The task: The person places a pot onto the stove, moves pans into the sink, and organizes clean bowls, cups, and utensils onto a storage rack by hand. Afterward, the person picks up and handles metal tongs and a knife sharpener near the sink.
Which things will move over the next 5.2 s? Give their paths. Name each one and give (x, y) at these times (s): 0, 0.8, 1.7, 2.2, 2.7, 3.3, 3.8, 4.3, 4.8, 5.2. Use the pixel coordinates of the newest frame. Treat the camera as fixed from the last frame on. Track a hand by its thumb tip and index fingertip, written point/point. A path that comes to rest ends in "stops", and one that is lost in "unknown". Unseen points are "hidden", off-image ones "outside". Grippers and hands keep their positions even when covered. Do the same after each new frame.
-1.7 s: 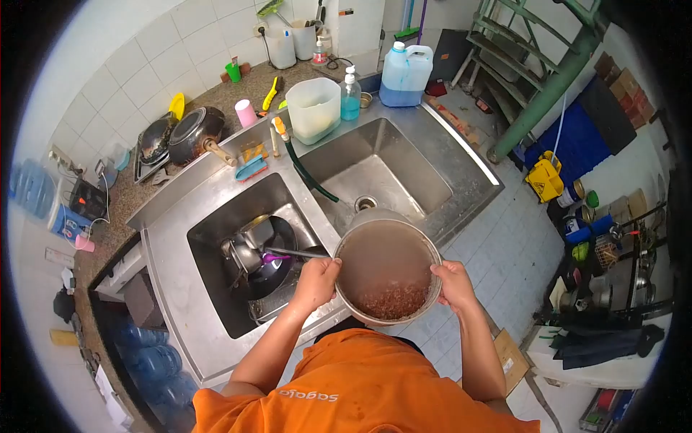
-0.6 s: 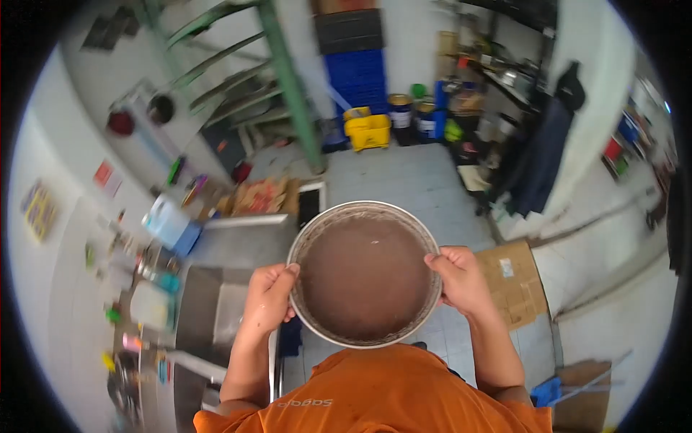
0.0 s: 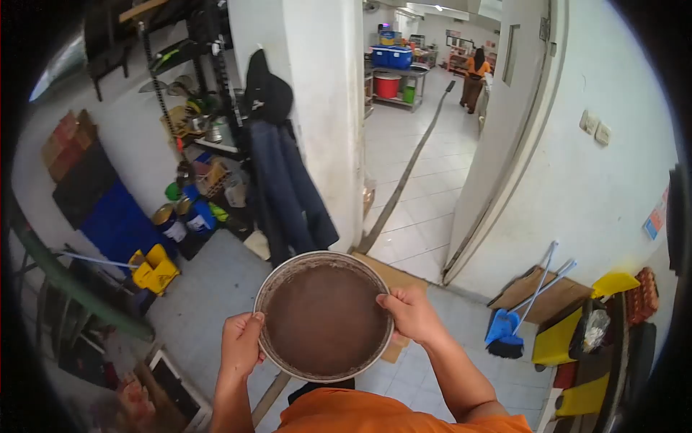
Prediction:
metal pot of beans and water: (323, 317) (425, 136) (404, 83) (378, 77) (343, 73) (293, 76) (255, 97) (244, 104) stops
left hand: (257, 308)/(267, 328) (399, 127)/(395, 135) (389, 77)/(389, 82) (367, 75)/(370, 79) (338, 72)/(341, 75) (292, 74)/(296, 77) (251, 94)/(254, 98) (234, 103)/(238, 106) (270, 82)/(269, 81) (296, 87)/(297, 88)
right hand: (379, 293)/(383, 313) (450, 130)/(452, 138) (416, 79)/(418, 81) (385, 70)/(388, 72) (346, 68)/(349, 68) (291, 70)/(294, 70) (256, 89)/(259, 91) (249, 94)/(252, 96) (266, 112)/(266, 110) (265, 110)/(268, 112)

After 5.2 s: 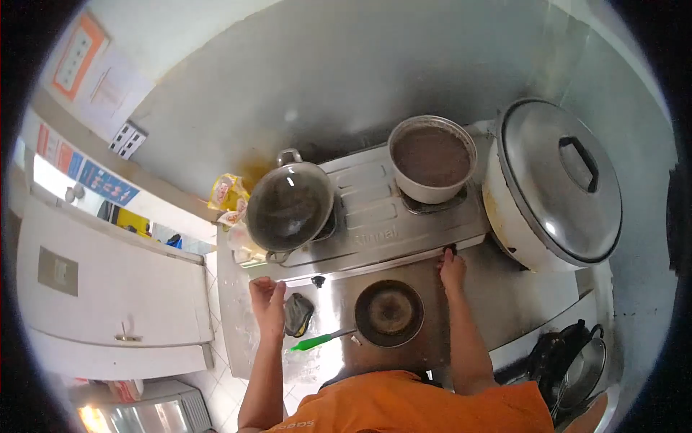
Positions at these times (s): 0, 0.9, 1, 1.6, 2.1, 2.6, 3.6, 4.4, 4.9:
two-handled metal wok: (290, 206) (269, 250) (245, 272) (206, 394) (228, 422) (188, 403) (144, 293) (152, 188) (150, 165)
green-handled saucepan: (388, 313) (388, 313) (388, 313) (396, 312) (345, 354) (203, 384) (139, 246) (159, 158) (170, 118)
left hand: (282, 282)/(273, 278) (258, 303)/(260, 293) (240, 330)/(243, 318) (216, 424)/(212, 418) outside (195, 427)/(193, 419) (146, 314)/(146, 312) (146, 203)/(147, 203) (147, 176)/(147, 177)
right hand: (448, 246)/(443, 256) (339, 370)/(338, 362) (315, 360)/(315, 352) (366, 355)/(362, 358) (343, 418)/(345, 417) outside (134, 268)/(136, 268) (149, 169)/(152, 168) (162, 124)/(164, 124)

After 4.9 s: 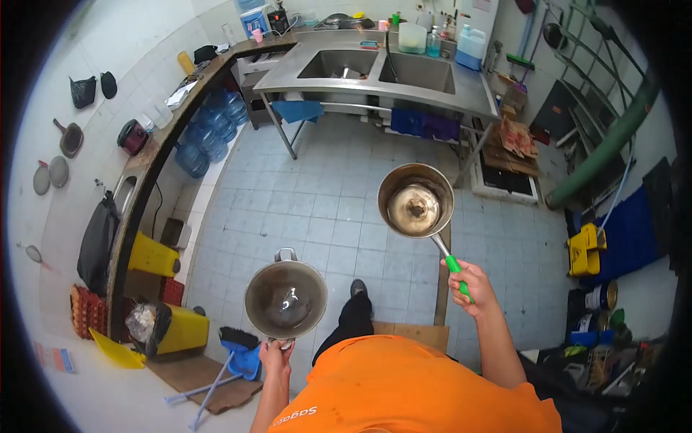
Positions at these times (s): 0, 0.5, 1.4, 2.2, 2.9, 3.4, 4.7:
two-handled metal wok: (285, 299) (309, 121) (334, 73) stops
green-handled saucepan: (416, 200) (415, 91) (369, 50) (391, 47) (400, 77) (415, 74) hidden
left hand: (282, 339)/(274, 333) (295, 150)/(291, 148) (327, 80)/(327, 81) (365, 68)/(366, 67) (402, 106)/(400, 108) (404, 95)/(400, 97) unknown
right hand: (452, 274)/(442, 264) (433, 116)/(427, 115) (380, 54)/(380, 57) (395, 58)/(399, 53) (417, 83)/(416, 86) (426, 86)/(427, 85) unknown

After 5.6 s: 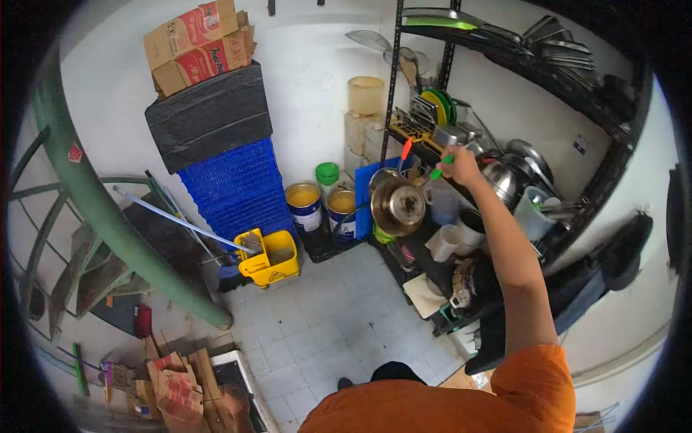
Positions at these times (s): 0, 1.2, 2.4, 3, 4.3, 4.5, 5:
green-handled saucepan: (389, 193) (374, 180) hidden hidden hidden hidden hidden
left hand: (239, 390)/(233, 385) (317, 411)/(318, 411) outside outside unknown
right hand: (439, 164)/(445, 158) (391, 134)/(395, 132) (306, 336)/(305, 332) (164, 385)/(165, 385) (93, 402)/(95, 402) unknown

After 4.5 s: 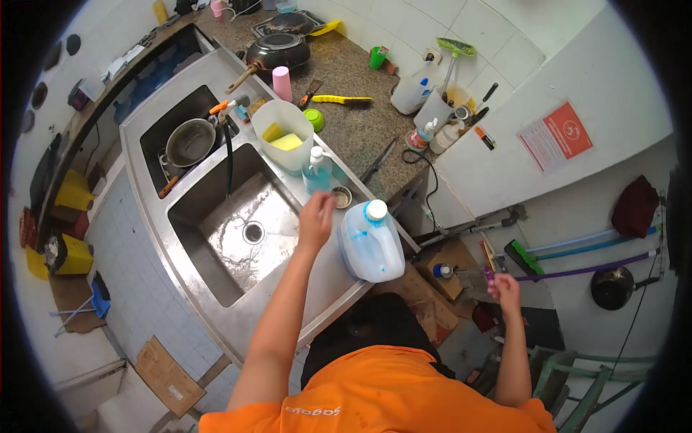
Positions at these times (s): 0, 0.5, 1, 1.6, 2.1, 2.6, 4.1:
black-handled knife: (377, 161) (389, 150) (384, 147) (457, 106) (447, 90) stops
yellow scrub brush: (342, 100) (342, 100) (342, 100) (342, 100) (341, 100) (351, 92) (447, 100)
scraper with orange and black handle: (310, 93) (310, 93) (310, 93) (310, 93) (310, 93) (310, 93) (401, 67)
left hand: (331, 199)/(332, 196) (364, 174)/(354, 175) stops
right hand: (495, 276)/(493, 274) (371, 176)/(369, 162) (372, 176)/(375, 167) (465, 91)/(459, 94) (343, 99)/(344, 88) (357, 86)/(354, 83) (402, 55)/(404, 58)

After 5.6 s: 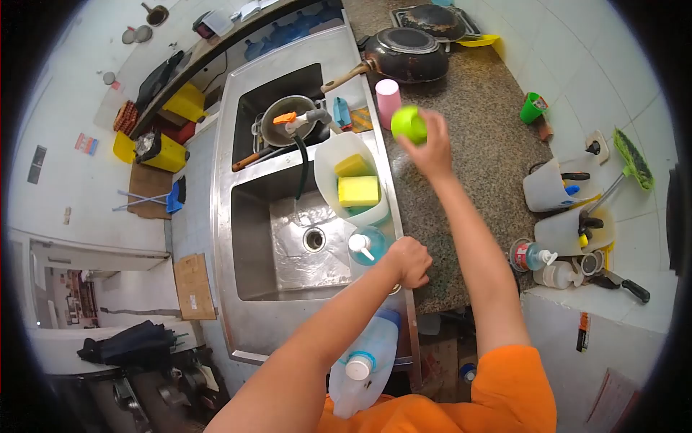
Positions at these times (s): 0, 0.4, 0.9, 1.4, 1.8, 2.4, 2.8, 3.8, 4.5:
small lime green bowl: (409, 124) (392, 91) (383, 87) (498, 174) outside (175, 395) (158, 378) (144, 406) (105, 398)
pink plastic cup: (388, 102) (388, 102) (388, 111) (440, 192) (486, 409) (170, 393) (164, 400) (156, 409) (118, 393)
left hand: (423, 273)/(411, 265) (423, 270)/(419, 264) (430, 267)/(427, 260) (423, 270)/(414, 262) (435, 293)/(437, 281) (215, 394)/(217, 395) (252, 420)/(269, 418) (159, 406)/(157, 408) (122, 391)/(119, 394)
right hand: (400, 135)/(415, 108) (390, 103)/(391, 77) (380, 95)/(391, 73) (464, 180)/(516, 162) outside (178, 398)/(171, 395) (166, 384)/(153, 369) (148, 406)/(143, 402) (108, 391)/(104, 388)

